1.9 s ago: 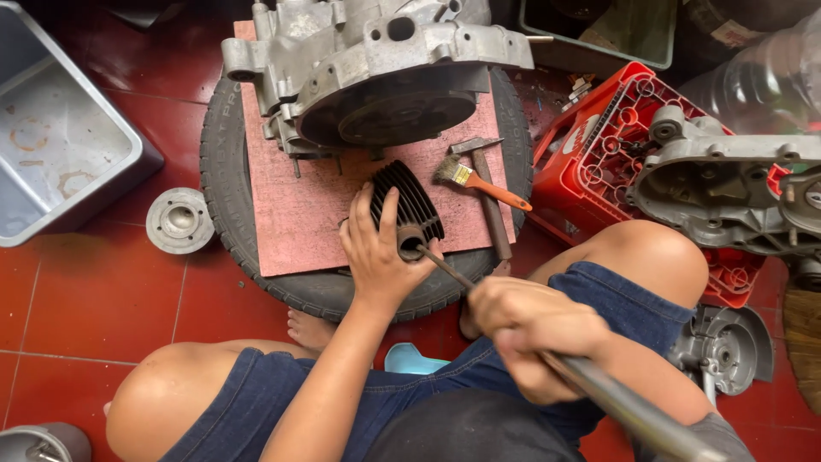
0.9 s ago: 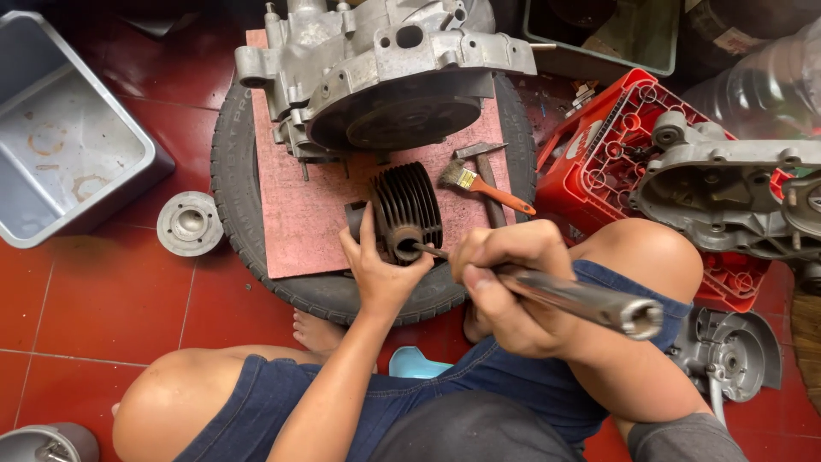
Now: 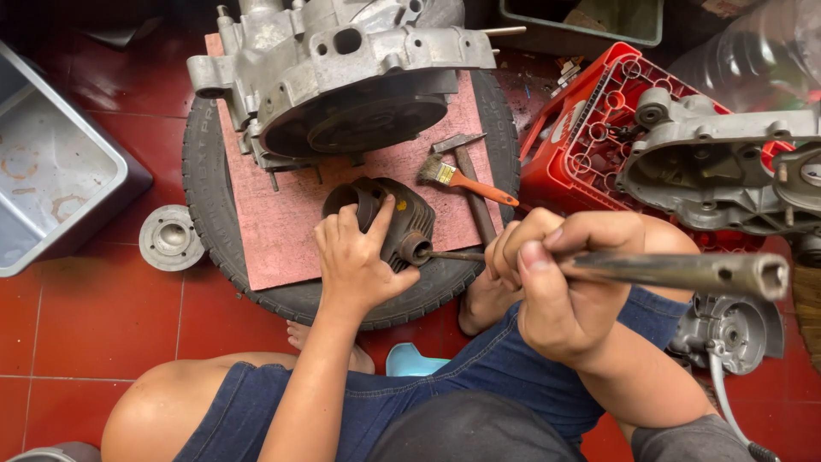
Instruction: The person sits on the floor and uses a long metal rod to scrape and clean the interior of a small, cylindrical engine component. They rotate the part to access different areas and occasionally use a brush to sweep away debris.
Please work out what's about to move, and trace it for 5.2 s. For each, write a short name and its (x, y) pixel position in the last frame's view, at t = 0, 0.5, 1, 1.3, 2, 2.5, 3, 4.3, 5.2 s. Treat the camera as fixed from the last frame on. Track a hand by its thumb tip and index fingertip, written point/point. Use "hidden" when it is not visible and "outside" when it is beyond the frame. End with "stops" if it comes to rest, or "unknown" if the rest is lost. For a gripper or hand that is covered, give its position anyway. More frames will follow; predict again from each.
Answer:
dark finned engine cylinder: (391, 221) (379, 215) (372, 212) (379, 218) (384, 214) (380, 215) (382, 213) stops
long metal rod tool: (597, 267) (579, 298) (562, 271) (574, 293) (557, 294) (575, 314) (585, 305) (562, 248) (572, 276)
left hand: (412, 267)/(391, 197) (378, 267)/(372, 200) (377, 253)/(364, 207) (389, 271)/(358, 189) (389, 267)/(361, 184) (391, 269)/(361, 187) (390, 268)/(363, 187) (389, 262)/(358, 181) (390, 258)/(354, 177)
right hand: (531, 247)/(566, 238) (510, 287)/(555, 267) (502, 267)/(544, 241) (510, 281)/(550, 258) (485, 267)/(537, 265) (499, 275)/(549, 274) (520, 273)/(583, 268) (492, 229)/(536, 216) (498, 254)/(544, 239)

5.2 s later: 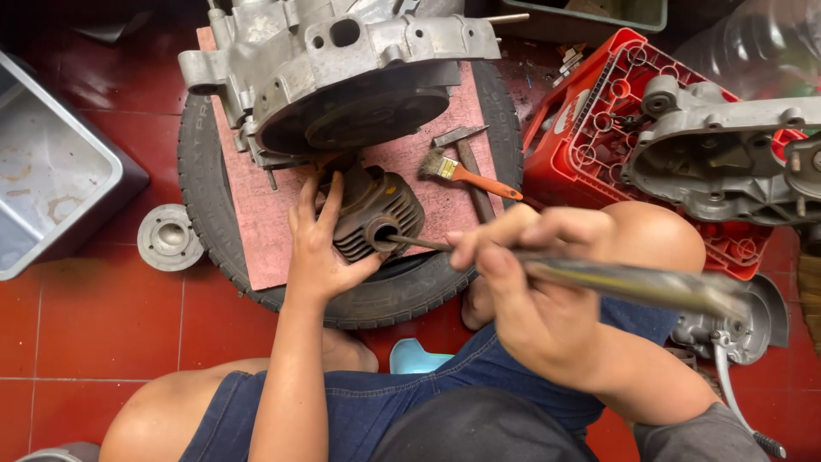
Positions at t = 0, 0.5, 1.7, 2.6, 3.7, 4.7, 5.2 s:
long metal rod tool: (564, 272) (530, 290) (521, 314) (560, 309) (583, 352) (562, 310) (575, 259)
left hand: (381, 258)/(341, 178) (404, 256)/(375, 176) (401, 256)/(371, 170) (391, 255)/(364, 169) (400, 243)/(342, 170) (387, 256)/(352, 175) (398, 252)/(341, 196)
right hand: (488, 252)/(535, 235) (451, 272)/(491, 281) (447, 290)/(457, 299) (481, 279)/(519, 279) (501, 321)/(506, 337) (490, 292)/(467, 293) (537, 245)/(489, 238)

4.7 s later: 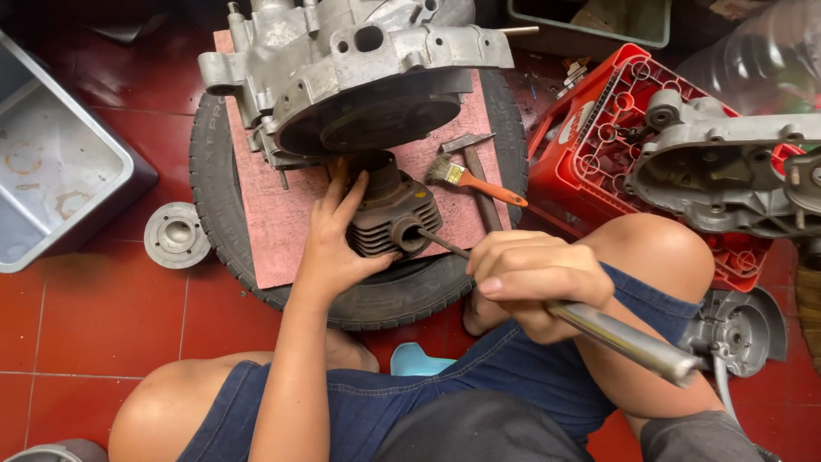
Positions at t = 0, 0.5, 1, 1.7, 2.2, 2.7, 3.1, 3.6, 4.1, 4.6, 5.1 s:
long metal rod tool: (571, 312) (584, 263) (579, 237) (622, 255) (604, 299) (584, 297) (624, 299) (600, 295) (597, 273) (603, 333) (574, 376)
left hand: (396, 257)/(364, 175) (407, 252)/(353, 196) (387, 236)/(350, 231) (386, 243)/(371, 221) (373, 242)/(359, 230) (369, 229)/(323, 213) (377, 222)/(369, 189) (376, 216)/(369, 192) (376, 212)/(369, 189) stops
right hand: (500, 292)/(478, 293) (548, 248)/(500, 241) (557, 203)/(505, 216) (599, 229)/(543, 241) (570, 303)/(547, 271) (528, 303)/(540, 280) (564, 298)/(584, 274) (534, 282)/(570, 269) (538, 256)/(573, 247) (519, 292)/(528, 312) (503, 354)/(527, 343)

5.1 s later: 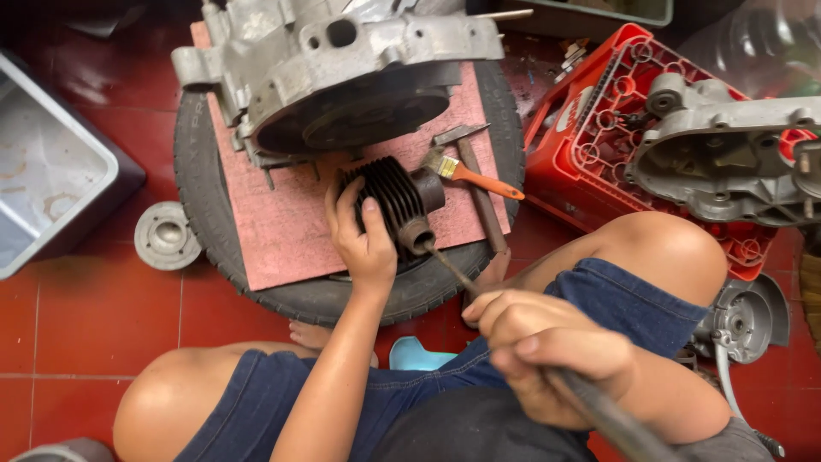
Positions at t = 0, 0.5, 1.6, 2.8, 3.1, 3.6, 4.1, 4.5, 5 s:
dark finned engine cylinder: (394, 205) (392, 198) (390, 225) (391, 217) (395, 217) stops
long metal rod tool: (571, 382) (566, 352) (553, 336) (561, 367) (567, 377) (594, 347) (643, 365) (609, 390) (459, 311)
left hand: (370, 202)/(363, 181) (372, 200)/(340, 195) (374, 199)/(340, 181) (383, 187)/(340, 169) (387, 187)/(347, 176) (387, 186)/(355, 176) stops
right hand: (497, 357)/(522, 349) (490, 318)/(499, 312) (479, 320)/(498, 304) (486, 340)/(496, 330) (494, 354)/(526, 347) (518, 328)/(550, 316) (551, 338)/(560, 347) (511, 346)/(519, 361) (473, 395)/(492, 411)

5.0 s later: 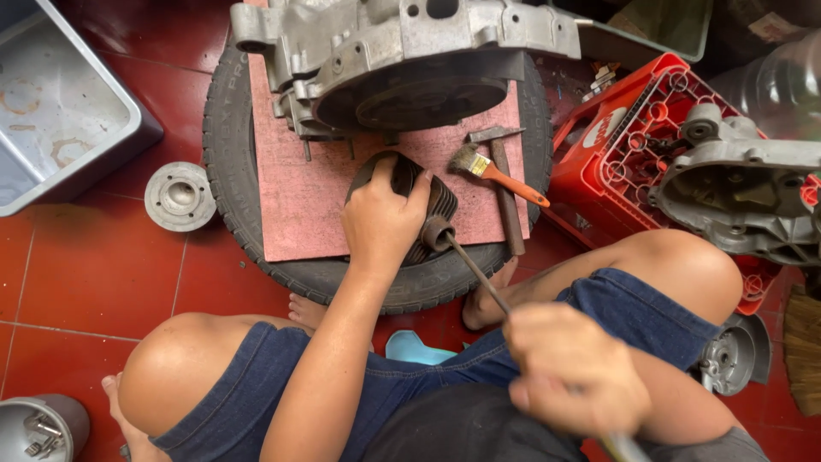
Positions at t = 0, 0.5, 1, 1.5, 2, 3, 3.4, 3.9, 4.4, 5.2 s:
dark finned engine cylinder: (426, 203) (424, 205) (418, 209) (375, 212) stops
long metal rod tool: (503, 305) (610, 382) (596, 306) (582, 365) (540, 336) (572, 352) (565, 310) (571, 313) (576, 245) (621, 268)
left hand: (425, 176)/(394, 166) (421, 177)/(391, 163) (411, 181)/(383, 160) (336, 203)/(322, 183) (337, 191)/(325, 173) (342, 189)/(327, 180) stops
right hand: (510, 389)/(533, 406) (525, 339)/(532, 348) (532, 272)/(557, 259) (513, 343)/(539, 318) (476, 325)/(498, 289) (505, 350)/(498, 321) (490, 281)/(466, 281) (497, 287)/(503, 280) (523, 223)/(524, 229) (567, 244)/(563, 240)

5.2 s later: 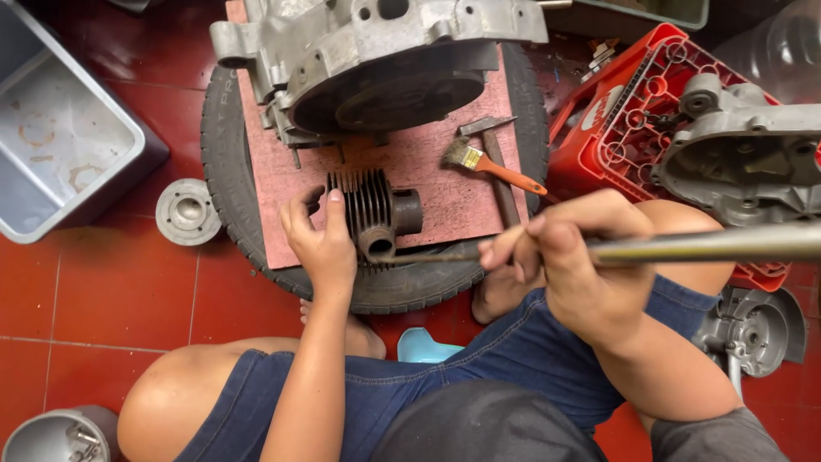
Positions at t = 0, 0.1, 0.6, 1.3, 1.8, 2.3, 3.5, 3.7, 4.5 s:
long metal rod tool: (609, 252) (566, 232) (599, 206) (592, 157) (564, 268) (542, 329) (563, 331) (558, 286) (604, 318)
left hand: (333, 196)/(325, 189) (335, 195)/(325, 188) (335, 194)/(326, 187) (337, 195)/(329, 189) (336, 185)/(330, 182) (330, 189)/(325, 185) (332, 195)/(329, 187) (346, 184)/(328, 198) (321, 220)/(341, 227)
right hand: (552, 231)/(549, 227) (510, 214)/(513, 220) (553, 185)/(553, 191) (550, 129)/(542, 152) (519, 232)/(503, 246) (482, 312)/(471, 311) (513, 323)/(481, 318) (510, 270)/(480, 283) (556, 346)/(536, 288)

